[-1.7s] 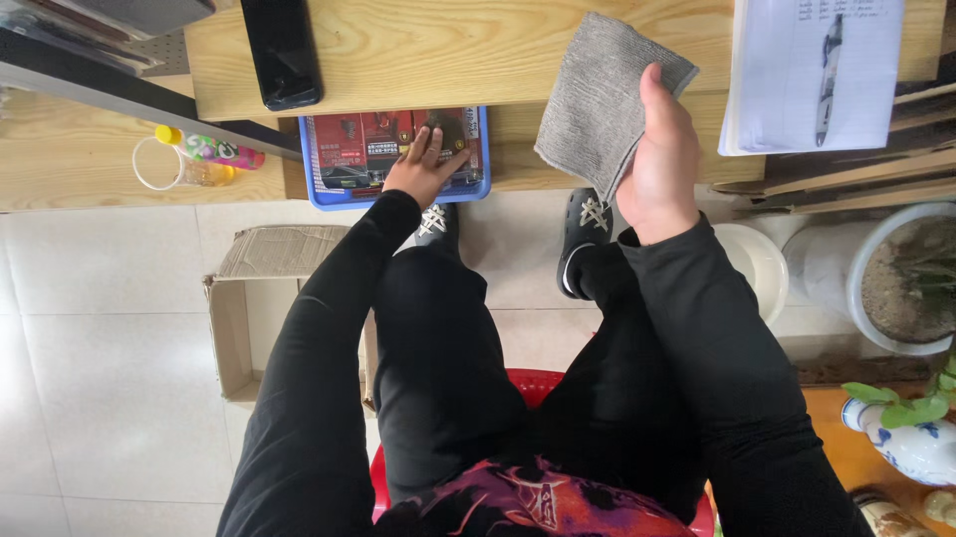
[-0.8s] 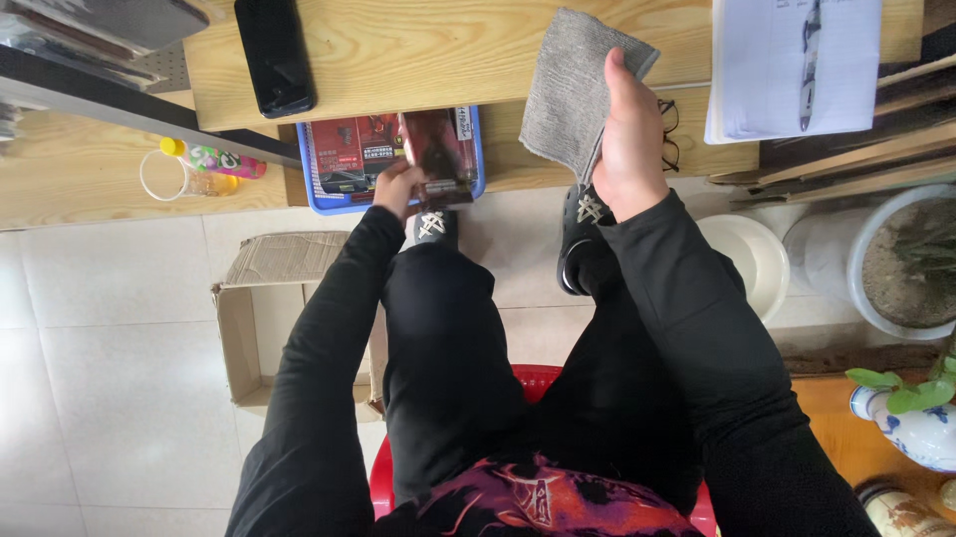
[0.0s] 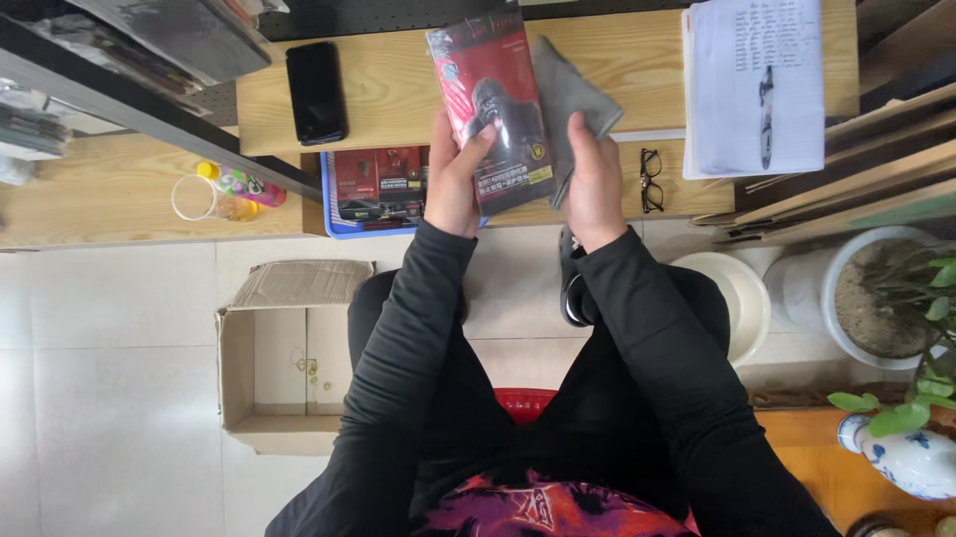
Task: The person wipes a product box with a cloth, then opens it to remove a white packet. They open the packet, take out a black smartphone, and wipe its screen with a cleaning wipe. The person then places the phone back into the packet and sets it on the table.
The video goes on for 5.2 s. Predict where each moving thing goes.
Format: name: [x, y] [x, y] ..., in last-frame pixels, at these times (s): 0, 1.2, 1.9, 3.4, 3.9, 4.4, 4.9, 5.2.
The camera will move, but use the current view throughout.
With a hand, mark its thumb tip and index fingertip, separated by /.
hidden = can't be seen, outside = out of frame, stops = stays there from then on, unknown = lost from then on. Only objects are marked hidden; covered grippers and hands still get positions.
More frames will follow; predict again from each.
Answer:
gray cleaning cloth: [569, 104] [514, 142] [584, 87] [614, 94] [525, 174] [591, 112] [632, 86] [632, 111]
red and black product box: [490, 110] [487, 91] [542, 162] [570, 160] [496, 95] [552, 157] [584, 185] [546, 158]
left hand: [490, 136]/[473, 97] [483, 144]/[475, 91] [529, 170]/[557, 132] [564, 255]/[568, 132] [489, 187]/[493, 100] [550, 255]/[566, 132] [545, 266]/[579, 155] [536, 184]/[538, 128]
right hand: [577, 120]/[556, 111] [497, 226]/[495, 151] [555, 173]/[565, 93] [607, 147]/[613, 63] [530, 261]/[506, 186] [583, 178]/[583, 98] [664, 101]/[642, 52] [670, 126]/[633, 110]

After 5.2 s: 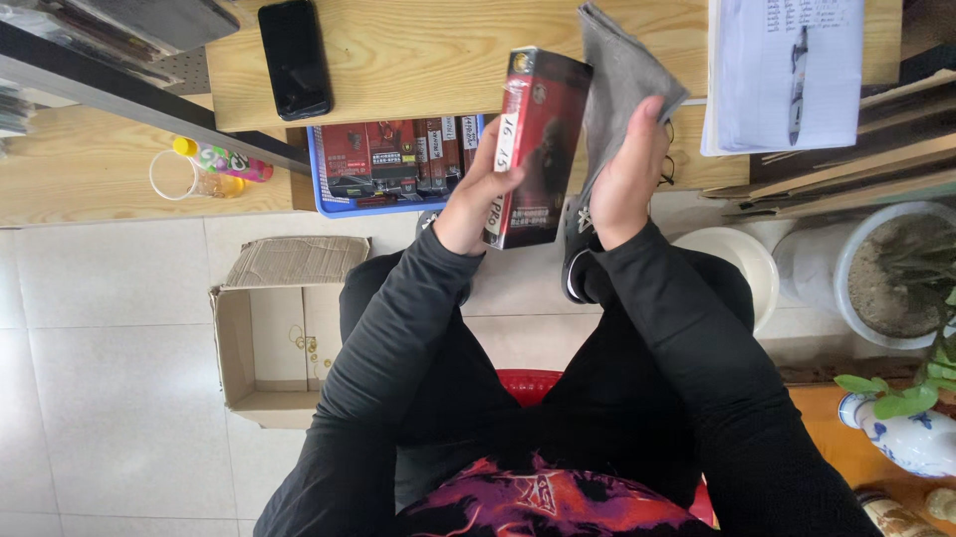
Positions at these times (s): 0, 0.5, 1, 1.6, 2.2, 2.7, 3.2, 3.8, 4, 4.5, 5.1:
gray cleaning cloth: [620, 97] [486, 184] [575, 94] [601, 113] [573, 118] [540, 172] [556, 128] [516, 195] [495, 222] [569, 123] [575, 122]
red and black product box: [533, 149] [463, 105] [543, 173] [489, 140] [510, 160] [447, 112] [500, 149] [445, 128] [445, 132] [518, 185] [492, 145]
left hand: [522, 177]/[525, 118] [424, 129]/[445, 86] [537, 191]/[552, 149] [442, 127]/[471, 98] [462, 139]/[498, 104] [395, 109]/[423, 74] [482, 154]/[470, 92] [419, 108]/[446, 96] [425, 119]/[461, 108] [497, 173]/[515, 137] [441, 131]/[483, 106]
right hand: [659, 112]/[622, 95] [470, 263]/[453, 195] [570, 150]/[572, 72] [645, 116]/[631, 100] [579, 177]/[555, 102] [565, 232]/[523, 159] [557, 182]/[547, 108] [558, 272]/[501, 204] [532, 294]/[484, 230] [578, 176]/[562, 112] [587, 172]/[560, 106]

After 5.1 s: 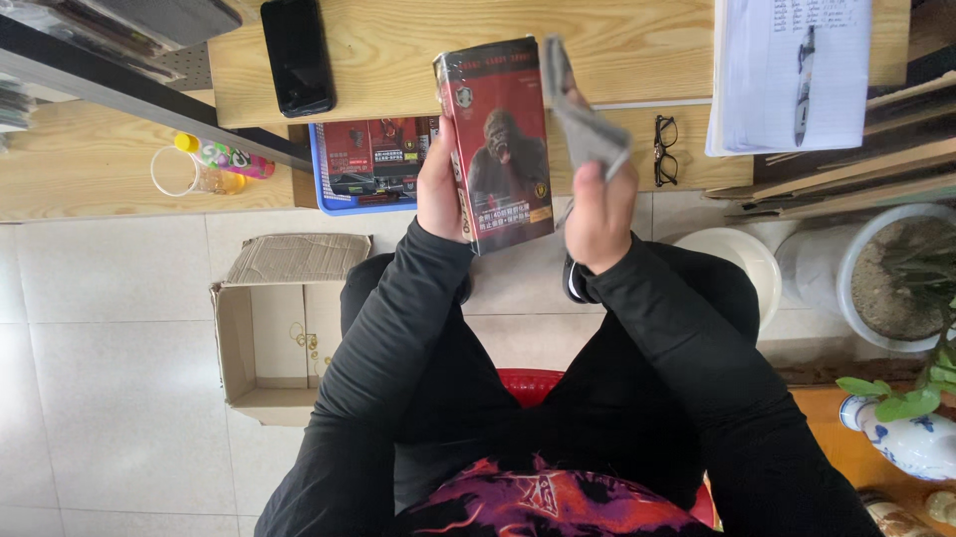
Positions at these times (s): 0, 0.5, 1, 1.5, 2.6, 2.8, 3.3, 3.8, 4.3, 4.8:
gray cleaning cloth: [583, 122] [509, 141] [592, 126] [548, 119] [536, 118] [499, 145] [458, 224] [567, 169] [467, 183] [496, 241]
red and black product box: [497, 145] [499, 162] [506, 171] [529, 198] [516, 182] [489, 159] [426, 125] [426, 124] [431, 119] [403, 112]
left hand: [447, 130]/[489, 106] [457, 137]/[503, 114] [499, 146]/[484, 107] [517, 157]/[514, 118] [504, 143]/[488, 106] [463, 125]/[456, 95] [385, 105]/[383, 84] [389, 102]/[367, 81] [403, 99]/[383, 77] [352, 91]/[350, 77]
right hand: [595, 173]/[568, 106] [506, 223]/[484, 149] [622, 151]/[618, 189] [555, 170]/[537, 115] [541, 172]/[527, 118] [506, 220]/[487, 155] [473, 300]/[449, 240] [626, 164]/[622, 207] [479, 256]/[459, 183] [532, 242]/[516, 237]

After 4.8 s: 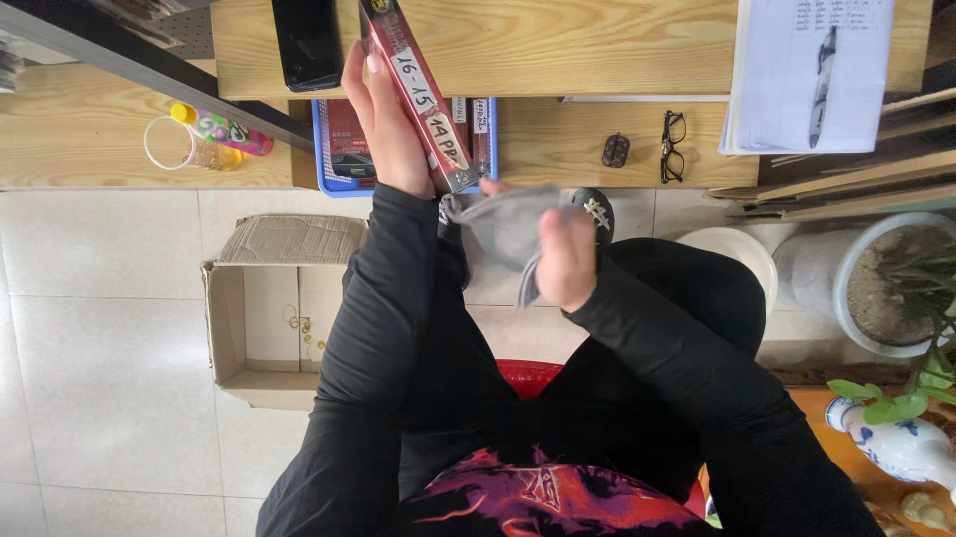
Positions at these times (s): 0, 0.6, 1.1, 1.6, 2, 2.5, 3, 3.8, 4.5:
gray cleaning cloth: [511, 231] [522, 118] [469, 204] [550, 173] [606, 137] [627, 129] [616, 125] [592, 134] [619, 138]
red and black product box: [420, 92] [504, 142] [427, 99] [407, 100] [491, 86] [506, 120] [498, 132] [474, 122] [494, 113]
left hand: [371, 67]/[366, 52] [487, 112]/[467, 69] [388, 76]/[390, 60] [355, 90]/[405, 71] [518, 123]/[490, 87] [536, 174]/[508, 73] [528, 182]/[476, 88] [439, 134]/[485, 90] [469, 150]/[470, 87]
right hand: [548, 234]/[531, 228] [529, 193]/[509, 124] [481, 284]/[456, 219] [598, 159]/[593, 195] [655, 144]/[593, 99] [672, 127]/[600, 84] [657, 120]/[608, 88] [589, 200]/[600, 119] [628, 130]/[594, 104]

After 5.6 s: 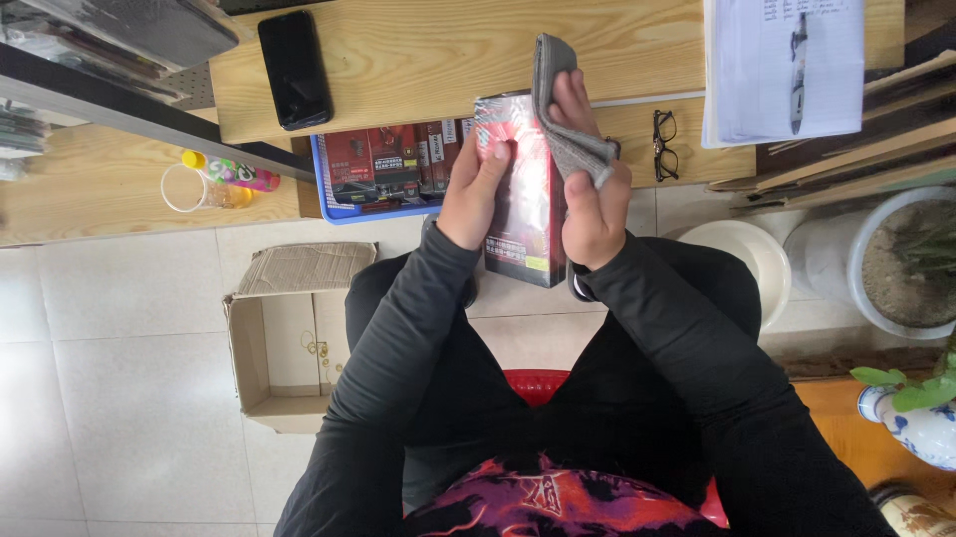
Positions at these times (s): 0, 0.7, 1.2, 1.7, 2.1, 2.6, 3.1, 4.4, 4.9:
gray cleaning cloth: [568, 116] [595, 104] [474, 200] [594, 81] [444, 227] [515, 121] [586, 105] [592, 122] [563, 137]
red and black product box: [521, 188] [524, 181] [470, 145] [535, 188] [428, 127] [508, 190] [497, 155] [535, 189] [524, 201]
left hand: [504, 149]/[511, 119] [504, 150]/[541, 147] [416, 120]/[493, 113] [512, 164]/[552, 174] [371, 107]/[437, 89] [488, 156]/[525, 140] [452, 127]/[497, 113] [500, 170]/[541, 165] [518, 174]/[551, 156]
right hand: [575, 182]/[553, 114] [634, 114]/[599, 134] [444, 270]/[436, 198] [630, 76]/[578, 82] [433, 297]/[411, 244] [501, 188]/[498, 115] [610, 122]/[572, 137] [649, 137]/[571, 99] [598, 166]/[539, 123]

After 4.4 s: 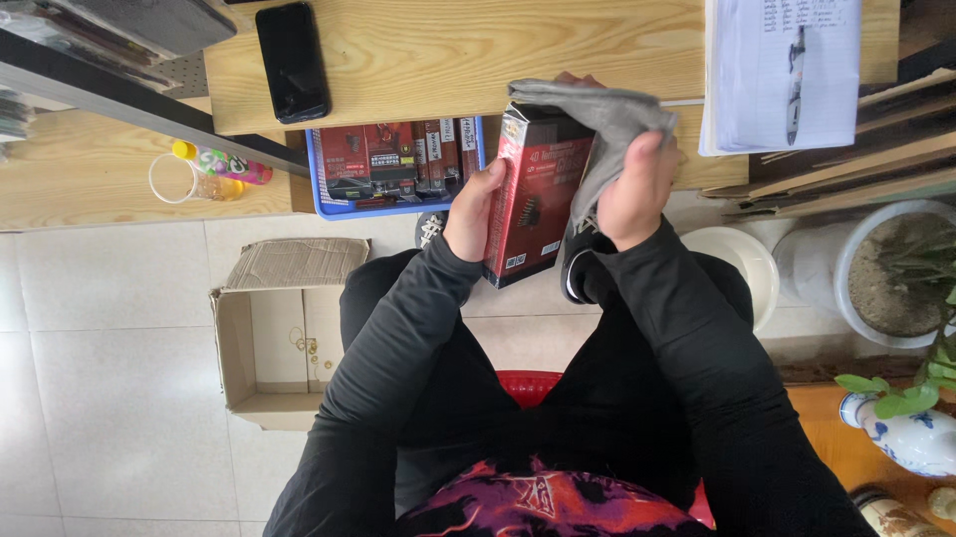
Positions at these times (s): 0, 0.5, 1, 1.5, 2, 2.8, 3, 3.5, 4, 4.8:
gray cleaning cloth: [600, 127] [571, 141] [580, 145] [615, 122] [573, 179] [568, 155] [591, 124] [550, 151] [522, 184] [614, 114]
red and black product box: [538, 191] [528, 203] [553, 193] [564, 179] [543, 208] [542, 193] [559, 184] [421, 128] [414, 125] [373, 111]
left hand: [503, 172]/[544, 168] [523, 176]/[556, 159] [535, 246]/[541, 146] [539, 251]/[552, 145] [539, 246]/[550, 147] [535, 220]/[543, 141] [530, 223]/[547, 140] [339, 135]/[374, 92] [370, 158]/[365, 113] [375, 114]/[303, 104]
right hand: [657, 144]/[579, 103] [607, 171]/[547, 126] [624, 217]/[558, 158] [668, 119]/[589, 96] [620, 256]/[548, 184] [605, 201]/[543, 153] [615, 143]/[565, 105] [599, 137]/[549, 119] [572, 143]/[545, 121] [672, 83]/[635, 89]

